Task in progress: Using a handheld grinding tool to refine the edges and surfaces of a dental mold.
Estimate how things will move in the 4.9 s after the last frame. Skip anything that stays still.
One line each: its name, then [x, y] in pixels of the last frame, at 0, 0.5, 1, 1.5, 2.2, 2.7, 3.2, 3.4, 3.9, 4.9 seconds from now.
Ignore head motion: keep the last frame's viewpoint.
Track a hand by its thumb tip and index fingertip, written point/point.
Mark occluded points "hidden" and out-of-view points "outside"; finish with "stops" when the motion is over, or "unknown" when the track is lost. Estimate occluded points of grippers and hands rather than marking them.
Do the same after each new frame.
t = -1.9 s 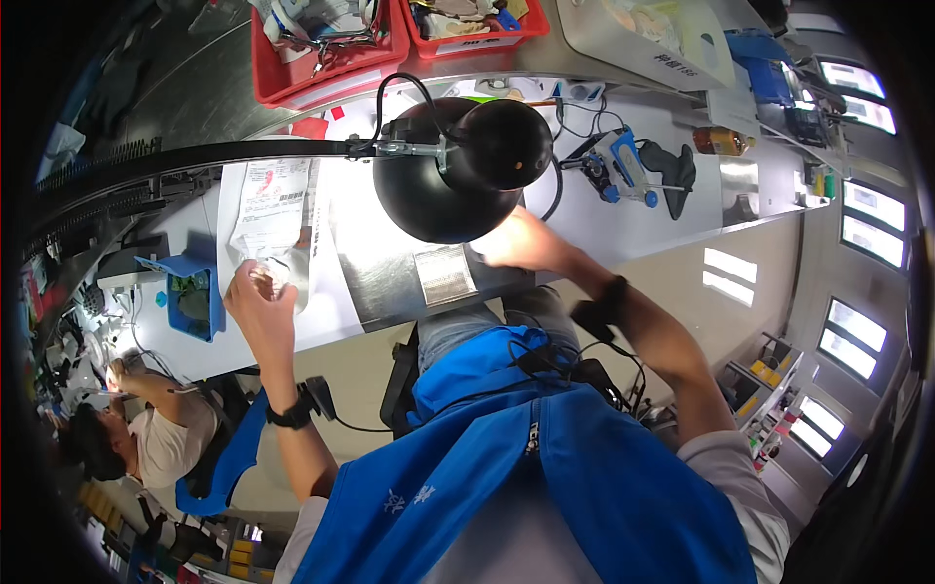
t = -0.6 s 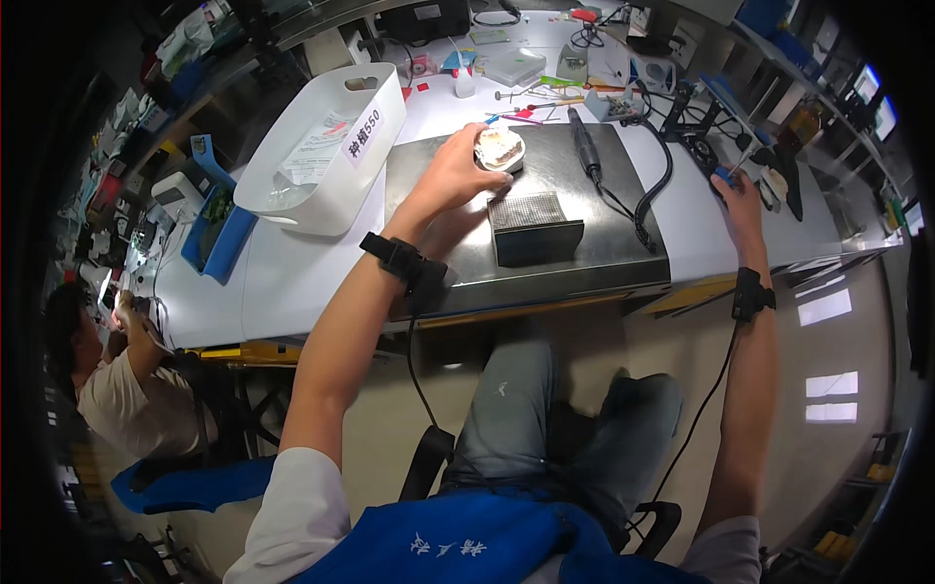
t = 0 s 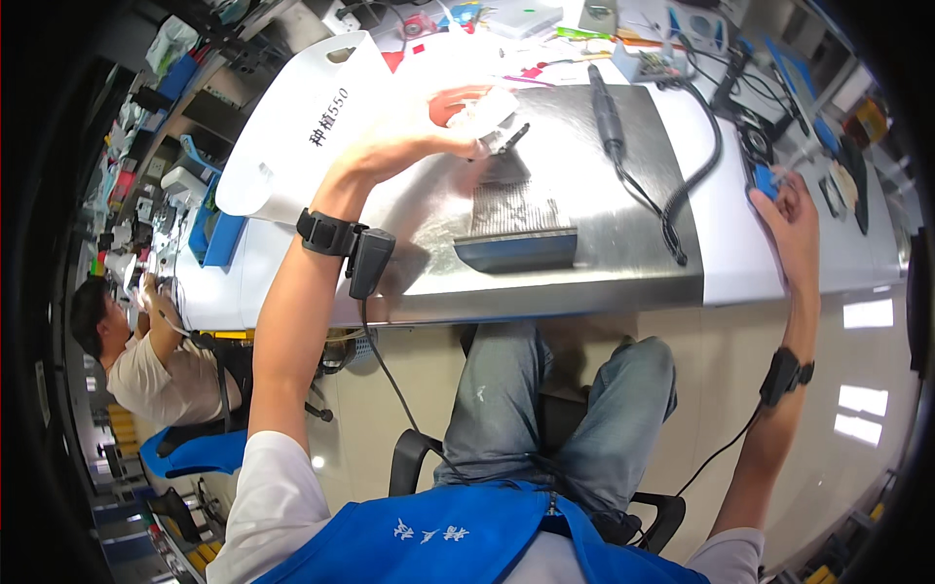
upper dental plaster mold: [489, 123] [461, 106] [686, 90] [766, 142] [807, 48] [804, 62] [798, 65] [795, 61] [805, 65] [800, 81]
lower dental plaster mold: [839, 190] [839, 190] [839, 190] [839, 190] [839, 190] [839, 190] [839, 190] [841, 188] [822, 173] [773, 158]
blue and black dental articulator: [770, 128] [771, 92] [817, 104] [772, 120] [820, 99] [782, 121] [787, 120] [785, 118] [794, 117] [762, 115]
left hand: [474, 148]/[491, 96] [488, 127]/[489, 81] [719, 109]/[661, 72] [776, 185]/[730, 138] [833, 59]/[796, 64] [804, 65]/[775, 58] [788, 69]/[751, 57] [784, 62]/[751, 58] [792, 92]/[790, 65] [790, 114]/[777, 94]
right hand: [757, 195]/[771, 175] [728, 188]/[746, 172] [800, 160]/[775, 144] [802, 20]/[794, 20] [823, 81]/[798, 35] [791, 98]/[784, 54] [850, 129]/[848, 96] [833, 201]/[840, 169] [815, 205]/[813, 146] [767, 194]/[760, 124]

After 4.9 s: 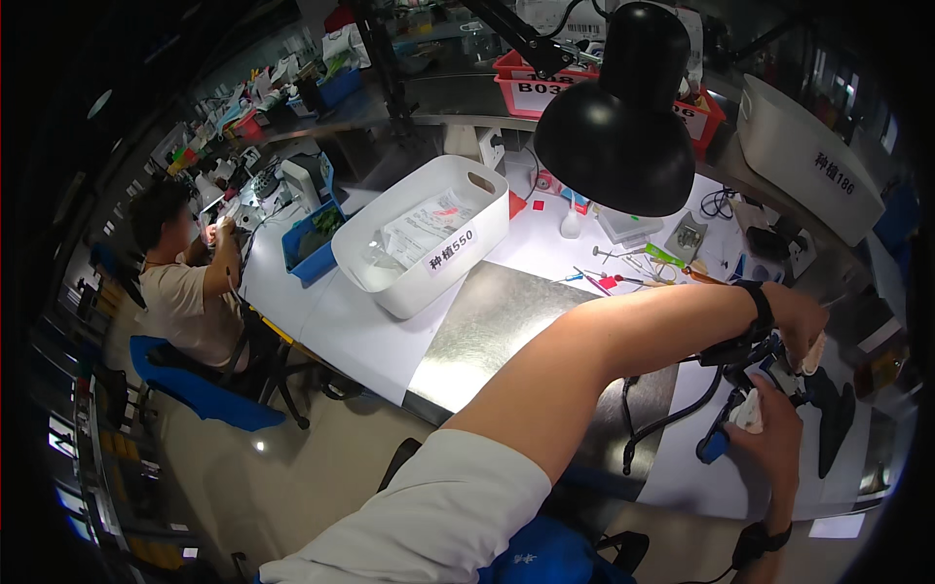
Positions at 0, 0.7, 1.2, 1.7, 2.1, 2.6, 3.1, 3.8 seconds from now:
upper dental plaster mold: [811, 350] [817, 349] [812, 343] [811, 343] [781, 369] [504, 269] stops
lower dental plaster mold: [748, 412] [752, 404] [751, 402] [493, 297] stops
blue and black dental articulator: [752, 383] [774, 375] [772, 368] [773, 377] [771, 413] [778, 383] [779, 379] [771, 465]
left hand: [792, 371]/[794, 349] [798, 372]/[803, 334] [795, 363]/[807, 328] [832, 314]/[812, 317] [787, 405]/[800, 383] [730, 459]/[737, 412] [722, 455]/[712, 439] [801, 502]/[810, 451]
right hand: [734, 433]/[759, 378] [731, 409]/[770, 400] [752, 418]/[777, 398] [842, 325]/[827, 320] [797, 416]/[808, 396] [836, 386]/[822, 367] [852, 340]/[833, 337] [836, 341]/[852, 296]

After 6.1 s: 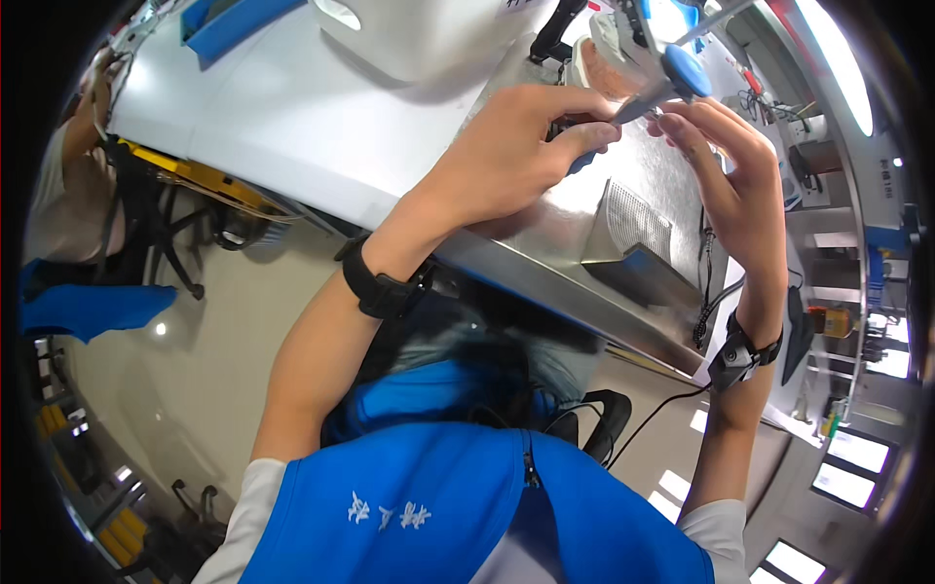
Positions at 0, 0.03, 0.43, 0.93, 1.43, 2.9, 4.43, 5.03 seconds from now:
blue and black dental articulator: [628, 61] [623, 60] [619, 64] [617, 67] [616, 75] stops
right hand: [668, 125]/[656, 112] [667, 123]/[656, 112] [664, 120]/[659, 101] [653, 115]/[647, 113] [660, 117]/[649, 98] [673, 122]/[676, 90] [665, 121]/[667, 80] [670, 121]/[666, 87]

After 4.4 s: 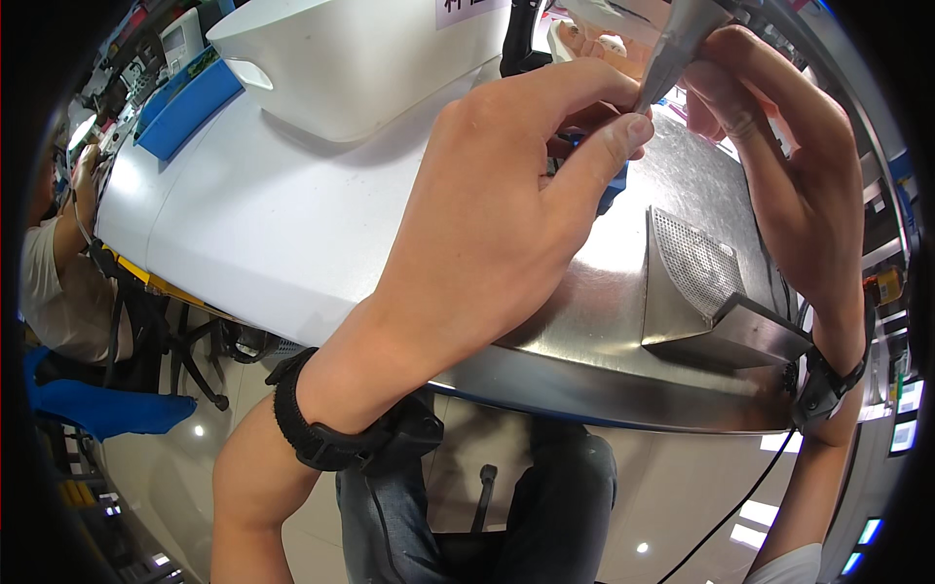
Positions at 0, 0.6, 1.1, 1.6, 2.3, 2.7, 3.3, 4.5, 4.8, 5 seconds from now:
blue and black dental articulator: [625, 41] [626, 39] [626, 38] [625, 39] [626, 40] [626, 40] [628, 42] [626, 42] [624, 35] [618, 23]
right hand: [717, 96]/[696, 39] [725, 92]/[700, 47] [728, 94]/[705, 41] [713, 84]/[690, 47] [722, 98]/[696, 50] [718, 92]/[697, 57] [707, 95]/[681, 59] [716, 75]/[680, 66] [715, 69]/[675, 89] [697, 68]/[674, 105]

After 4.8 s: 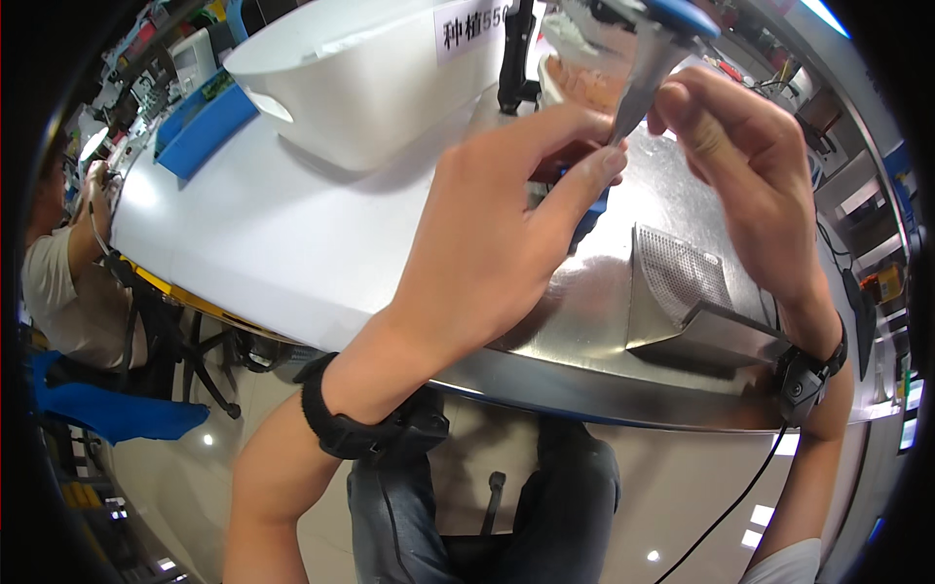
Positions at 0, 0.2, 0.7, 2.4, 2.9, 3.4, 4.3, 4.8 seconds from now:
blue and black dental articulator: [602, 66] [594, 57] [590, 62] [606, 93] [592, 47] [625, 28] [625, 28] [599, 71]
white plastic bin labeled 550: [373, 82] [373, 82] [373, 82] [373, 82] [373, 82] [373, 82] [304, 95] [322, 102]
left hand: [625, 168]/[612, 153] [608, 167]/[600, 154] [593, 224]/[585, 158] [598, 210]/[593, 150] [557, 259]/[559, 181] [432, 122]/[439, 57] [268, 184]/[247, 163] [554, 260]/[524, 189]
right hand: [675, 99]/[646, 116] [661, 99]/[646, 131] [756, 142]/[736, 141] [760, 179]/[769, 185] unknown

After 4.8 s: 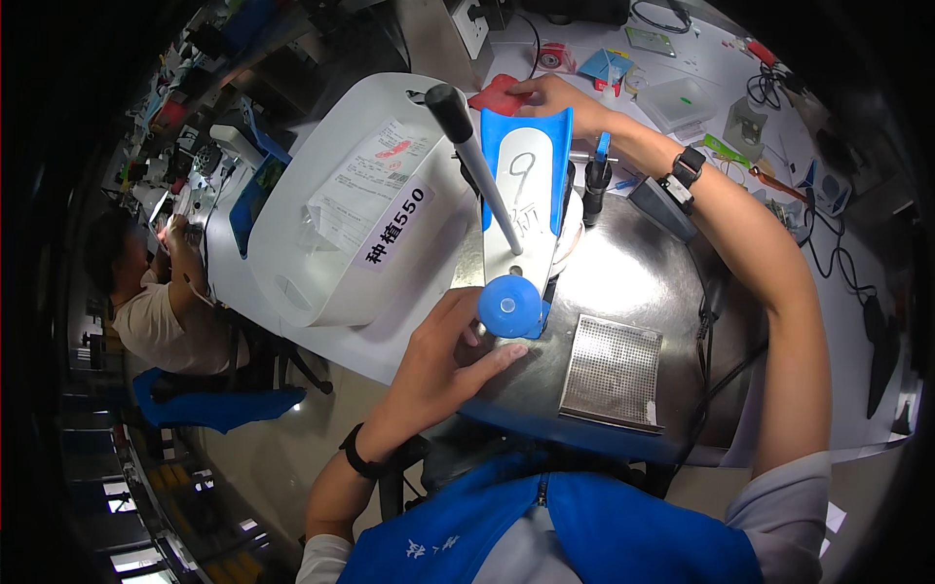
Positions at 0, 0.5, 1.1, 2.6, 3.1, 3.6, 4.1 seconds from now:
upper dental plaster mold: [562, 216] [562, 216] [562, 216] [507, 184] [510, 192] [511, 180] [540, 170]
blue and black dental articulator: [533, 212] [546, 207] [612, 205] [537, 185] [543, 180] [579, 168] [648, 156]
red articulating paper: [498, 96] [486, 137] [535, 92] [513, 238] [511, 238] [506, 219] [527, 216]
white plastic bin labeled 550: [355, 201] [355, 201] [344, 210] [318, 247] stops
left hand: [506, 351]/[492, 302] [523, 335]/[521, 310] [368, 297]/[352, 303] [523, 313]/[522, 299] [522, 326]/[524, 279] [465, 235]/[478, 235] [471, 212]/[506, 227]
right hand: [506, 117]/[500, 91] [535, 121]/[522, 110] [569, 103]/[577, 103] [597, 228]/[590, 199] [731, 323]/[732, 303] [579, 275]/[570, 247] [603, 269]/[601, 262]

